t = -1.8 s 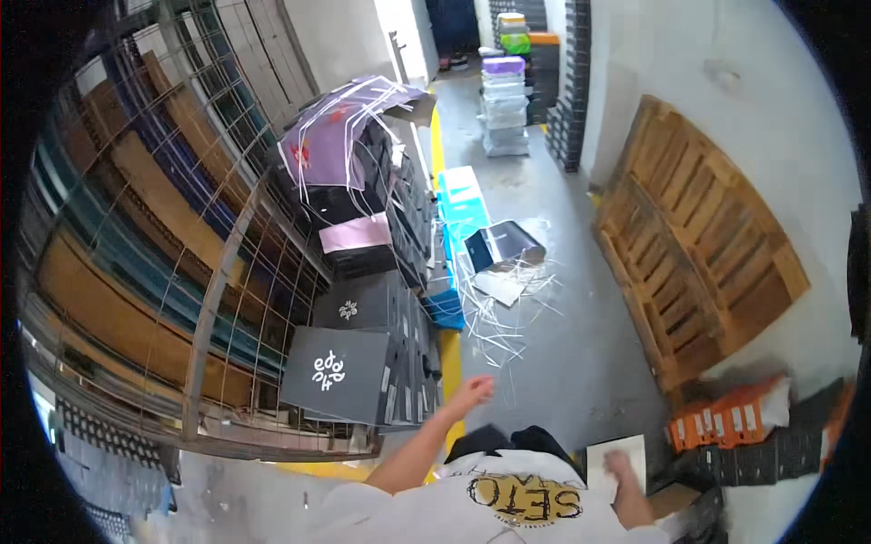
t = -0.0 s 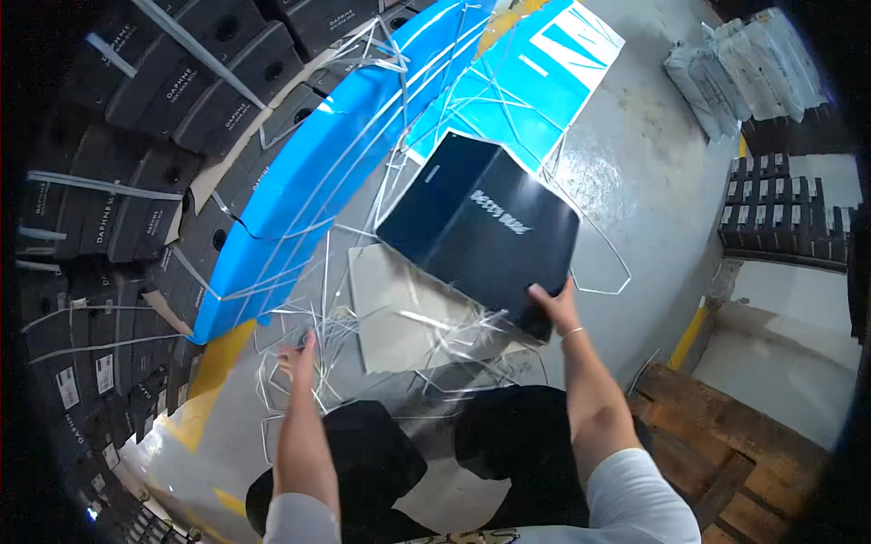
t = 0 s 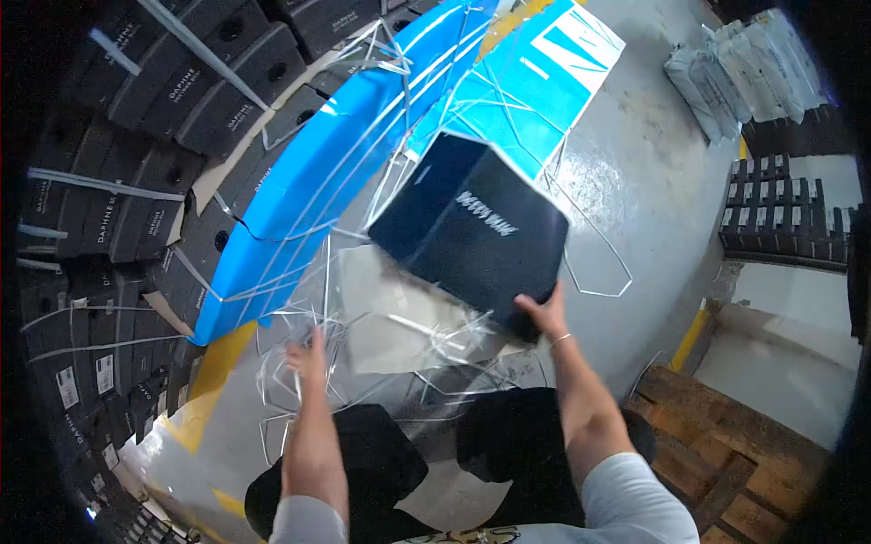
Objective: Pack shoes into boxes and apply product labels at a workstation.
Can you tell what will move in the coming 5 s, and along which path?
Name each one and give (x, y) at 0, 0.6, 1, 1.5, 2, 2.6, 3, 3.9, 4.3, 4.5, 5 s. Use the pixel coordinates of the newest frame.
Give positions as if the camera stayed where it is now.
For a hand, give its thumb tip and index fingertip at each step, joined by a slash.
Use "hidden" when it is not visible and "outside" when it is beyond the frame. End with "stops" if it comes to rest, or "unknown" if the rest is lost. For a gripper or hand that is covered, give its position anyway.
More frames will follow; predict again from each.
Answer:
black printed cardboard sheet: (472, 231) (382, 337) hidden hidden hidden hidden hidden hidden hidden hidden hidden
bunch of grey cardboard and white straps: (406, 320) (398, 357) (363, 430) (368, 408) (344, 415) outside hidden hidden hidden hidden hidden
turquoise cardboard sheet: (524, 84) (524, 84) (509, 105) (505, 123) (446, 269) hidden hidden hidden hidden hidden hidden
left hand: (323, 332)/(292, 347) (390, 384)/(393, 379) (372, 469)/(367, 462) (382, 457)/(360, 440) (377, 456)/(346, 433) outside unknown
right hand: (518, 296)/(547, 277) (457, 372)/(452, 365) (507, 192)/(543, 180) (512, 210)/(514, 199) (453, 454)/(442, 445) outside unknown

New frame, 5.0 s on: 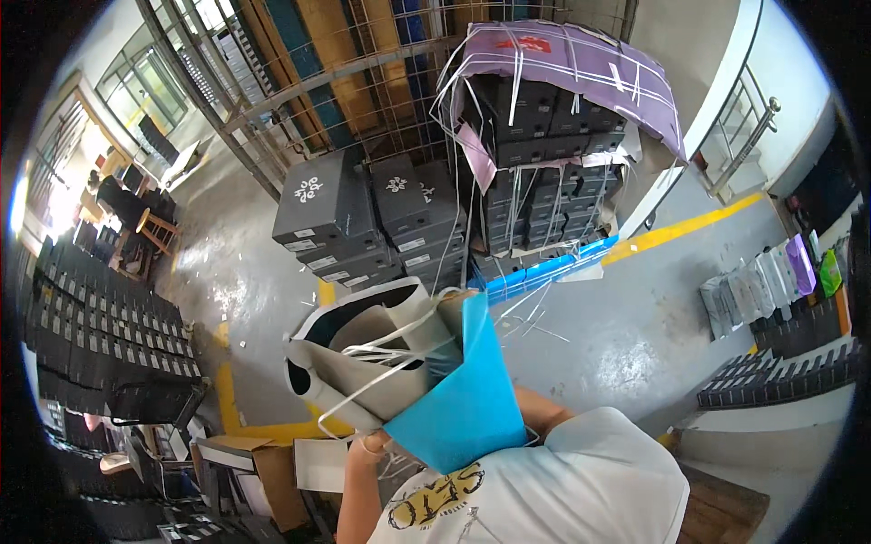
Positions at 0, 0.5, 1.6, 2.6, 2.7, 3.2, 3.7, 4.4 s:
black printed cardboard sheet: (347, 313) (303, 239) hidden hidden hidden hidden hidden hidden
bunch of grey cardboard and white straps: (374, 367) (331, 308) (204, 438) (277, 335) (267, 315) (227, 377) (257, 417) (252, 395)
turquoise cardboard sheet: (463, 401) (416, 331) (194, 394) (212, 290) (203, 307) (217, 409) (248, 392) (213, 392)
left hand: (399, 425)/(376, 394) (349, 384)/(341, 368) (223, 437)/(217, 434) (242, 396)/(244, 383) (225, 365)/(232, 347) (262, 395)/(251, 390) (252, 423)/(252, 403) (271, 398)/(262, 380)
right hand: (421, 351)/(420, 348) (426, 202)/(421, 211) (364, 480)/(363, 467) (272, 243)/(268, 244) (306, 299)/(303, 300) (327, 410)/(339, 409) (278, 282)/(279, 280) (294, 316)/(296, 315)

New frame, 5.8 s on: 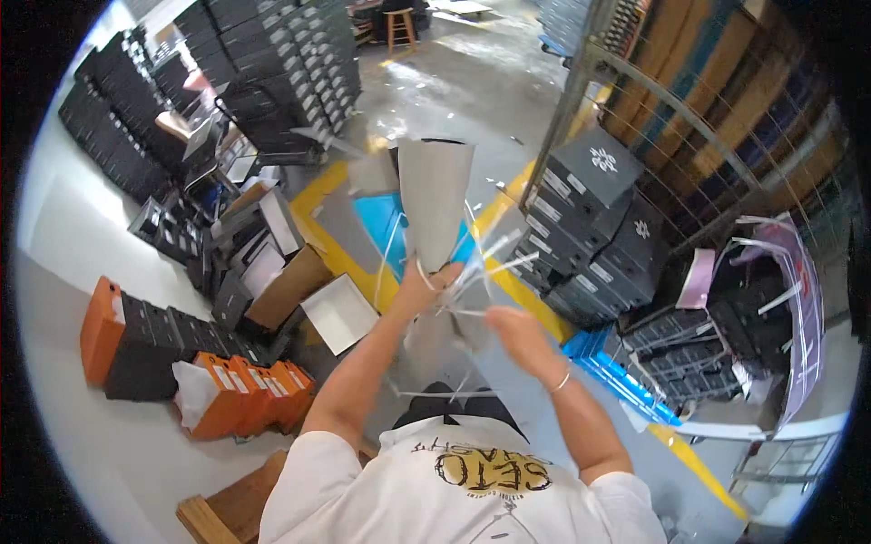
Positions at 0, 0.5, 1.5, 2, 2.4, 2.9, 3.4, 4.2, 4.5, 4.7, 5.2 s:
bunch of grey cardboard and white straps: (438, 252) (471, 298) (572, 362) (618, 399) (605, 363) (556, 361) (579, 425) (562, 450) (567, 445) (567, 441) (561, 432)
turquoise cardboard sheet: (388, 228) (480, 266) (602, 360) (639, 390) (627, 347) (566, 346) (575, 395) (554, 427) (557, 423) (554, 421) (546, 416)
left hand: (454, 264)/(445, 257) (462, 278)/(474, 283) (563, 370)/(568, 345) (604, 393)/(606, 377) (609, 343)/(608, 349) (552, 340)/(556, 346) (563, 414)/(565, 414) (547, 439)/(547, 438) (551, 436)/(552, 435) (550, 434)/(551, 432) (545, 426)/(549, 420)
right hand: (486, 326)/(484, 322) (499, 306)/(509, 293) (574, 370)/(585, 361) (629, 415)/(644, 394) (656, 429)/(664, 421) (699, 403)/(697, 398) (761, 393)/(759, 392) (826, 375)/(823, 368) (817, 376)/(813, 370) (803, 364)/(799, 358) (802, 354)/(797, 348)

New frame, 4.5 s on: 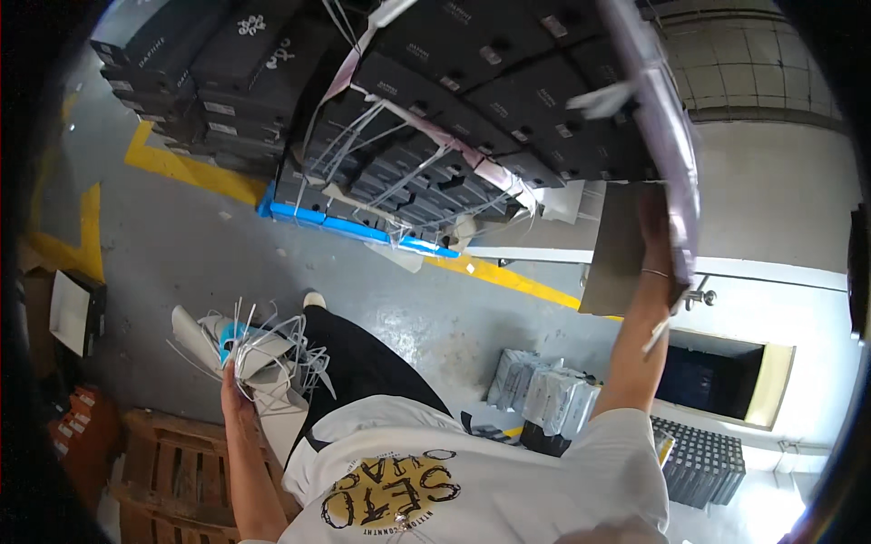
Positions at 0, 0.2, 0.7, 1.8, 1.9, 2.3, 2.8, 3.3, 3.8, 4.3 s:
bunch of grey cardboard and white straps: (261, 360) (256, 357) (242, 349) (232, 352) (229, 349) (205, 333) (131, 315) (36, 245) hidden hidden
turquoise cardboard sheet: (233, 339) (223, 341) (209, 341) (202, 348) (203, 346) (175, 326) (103, 287) hidden hidden hidden
dark shoebox with white flower logo: hidden hidden hidden hidden hidden (601, 207) (450, 365) hidden hidden hidden
dark shoebox with white flower logo: hidden hidden hidden hidden hidden (590, 237) (503, 411) hidden hidden hidden
left hand: (228, 362)/(239, 355) (222, 363)/(233, 354) (211, 356)/(220, 341) (203, 357)/(213, 341) (199, 357)/(210, 343) (178, 332)/(189, 321) (103, 314)/(114, 307) unknown
right hand: (670, 190)/(661, 180) (634, 168)/(624, 158) (628, 153)/(617, 144) (636, 155)/(621, 144) (638, 163)/(623, 152) (651, 259)/(637, 247) (512, 355)/(518, 347) (232, 271)/(244, 251) (117, 177)/(140, 164) (115, 72)/(134, 69)

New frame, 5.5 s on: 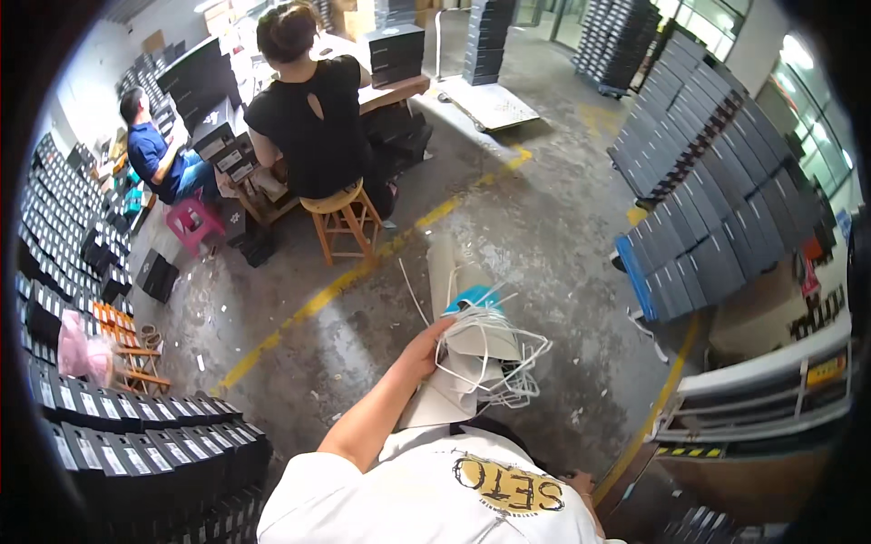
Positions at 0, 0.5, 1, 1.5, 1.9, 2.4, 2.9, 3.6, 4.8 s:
bunch of grey cardboard and white straps: (474, 347) (526, 177) (501, 106) (474, 49) (400, 18) (333, 18) hidden hidden outside
turquoise cardboard sheet: (474, 301) (520, 153) (497, 94) (469, 40) (386, 9) (320, 8) hidden hidden outside
dark shoebox with white flower logo: hidden (576, 294) (560, 190) (512, 95) (456, 56) (399, 29) (372, 19) (358, 22) hidden
dark shoebox with white flower logo: hidden hidden hidden hidden hidden (399, 28) (368, 21) (360, 22) hidden
left hand: (450, 319)/(464, 324) (513, 158)/(521, 164) (486, 99)/(492, 104) (458, 47)/(464, 50) (387, 20)/(388, 20) (334, 14)/(327, 18) unknown
right hand: (557, 479)/(570, 475) (596, 308)/(607, 302) (567, 186)/(571, 181) (518, 93)/(518, 87) (462, 56)/(456, 52) (409, 26)/(403, 24) (378, 17)/(371, 17) (360, 20)/(357, 20) (344, 20)/(341, 20)

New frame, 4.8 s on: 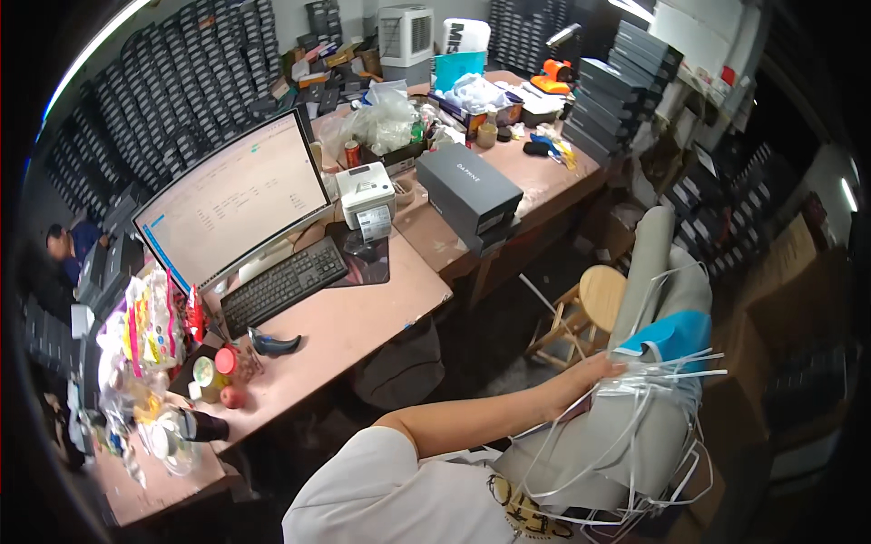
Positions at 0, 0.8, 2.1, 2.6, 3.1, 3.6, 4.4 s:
bunch of grey cardboard and white straps: (640, 401) (346, 9) hidden hidden hidden hidden hidden
turquoise cardboard sheet: (670, 340) (332, 10) hidden hidden hidden hidden hidden
dark shoebox with white flower logo: hidden (584, 326) (574, 148) (514, 187) (515, 186) (501, 184) (537, 162)
dark shoebox with white flower logo: hidden hidden (531, 134) (516, 168) (503, 196) stops
dark DAPHNE shoebox: (468, 190) (468, 190) (468, 190) (468, 190) (450, 222) (443, 195) (443, 195)
left hand: (621, 362)/(638, 357) (346, 16)/(336, 26) (526, 143)/(523, 148) (510, 176)/(488, 165) (457, 245)/(467, 247) (464, 219)/(455, 224) (547, 179)/(535, 189)
right hand: (591, 470)/(607, 447) (612, 328)/(618, 315) (623, 152)/(618, 136) (560, 212)/(557, 210) (535, 177)/(528, 191) (529, 170)/(523, 185) (559, 161)/(559, 168)

